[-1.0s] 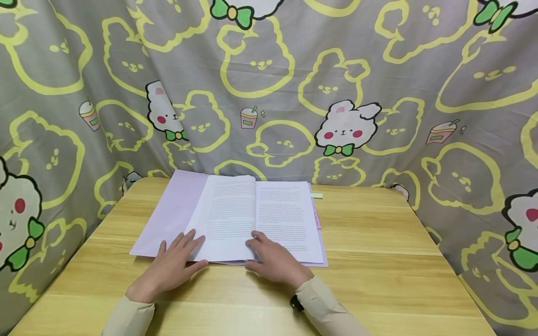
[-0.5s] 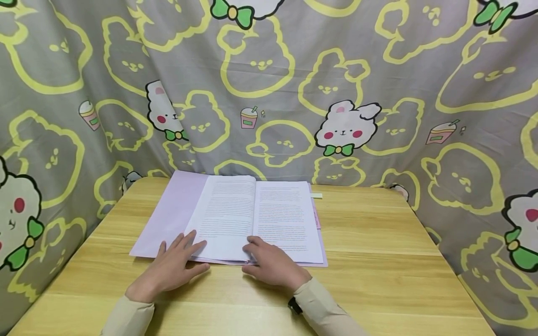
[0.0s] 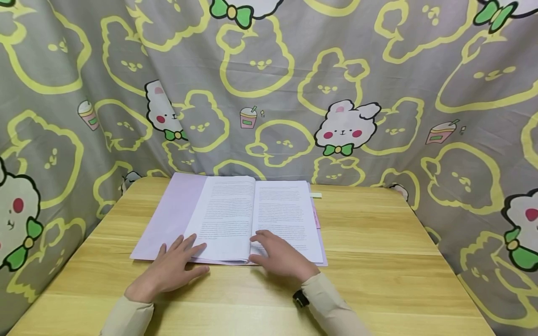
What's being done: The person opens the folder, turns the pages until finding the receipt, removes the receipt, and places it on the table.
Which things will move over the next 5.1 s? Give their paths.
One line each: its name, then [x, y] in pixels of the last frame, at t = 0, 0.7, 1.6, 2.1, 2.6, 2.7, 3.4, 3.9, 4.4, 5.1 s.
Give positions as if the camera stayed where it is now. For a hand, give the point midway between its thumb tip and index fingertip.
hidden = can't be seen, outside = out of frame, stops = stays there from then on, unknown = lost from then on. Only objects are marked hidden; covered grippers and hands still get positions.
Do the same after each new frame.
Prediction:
right hand: [250, 250] [275, 226] [303, 215] [306, 220] unknown

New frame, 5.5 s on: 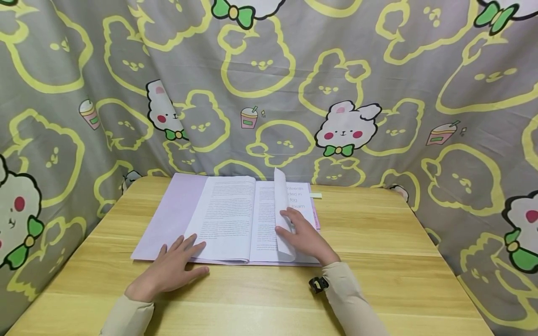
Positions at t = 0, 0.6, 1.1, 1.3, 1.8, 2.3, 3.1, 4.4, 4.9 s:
white page with small print and a blank back: [279, 215] [270, 214] [261, 214] [258, 216] [249, 217] [237, 219] [228, 217] stops
right hand: [278, 221] [273, 228] [267, 233] [265, 235] [261, 240] [255, 244] [247, 253] [281, 229] [303, 218]

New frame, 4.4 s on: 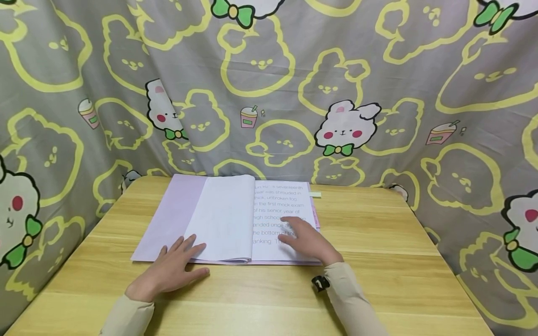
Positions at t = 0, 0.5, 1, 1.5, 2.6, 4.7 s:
right hand: [280, 229] [302, 217] [307, 220] [308, 220] [301, 217] [277, 224]

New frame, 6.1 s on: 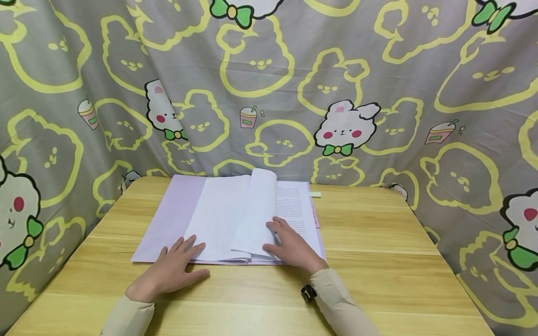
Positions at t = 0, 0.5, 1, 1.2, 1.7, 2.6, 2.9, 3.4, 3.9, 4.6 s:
white page with large English print: [256, 212] [252, 212] [248, 211] [248, 211] [244, 211] [229, 215] [227, 216] stops
right hand: [265, 237] [260, 242] [258, 244] [258, 240] [254, 242] [244, 251] [242, 257] [247, 251] [271, 231] [300, 217]

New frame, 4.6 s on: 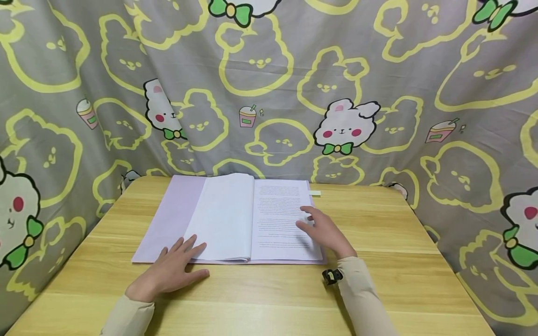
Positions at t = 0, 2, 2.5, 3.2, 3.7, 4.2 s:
right hand: [300, 216] [304, 216] [301, 215] [293, 220] [288, 224] [281, 229]

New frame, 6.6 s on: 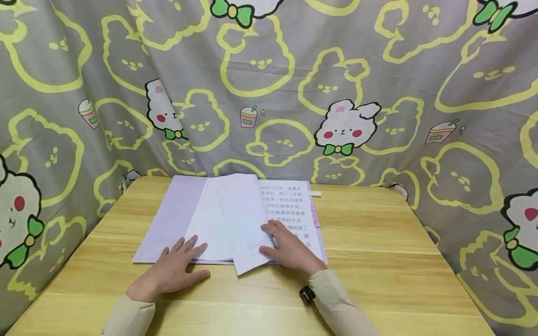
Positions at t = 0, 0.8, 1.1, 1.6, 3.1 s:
white page with small print and a mostly blank back: [248, 220] [234, 219] [231, 218] [231, 216] [226, 217]
right hand: [260, 239] [253, 246] [250, 249] [247, 253] [275, 224]

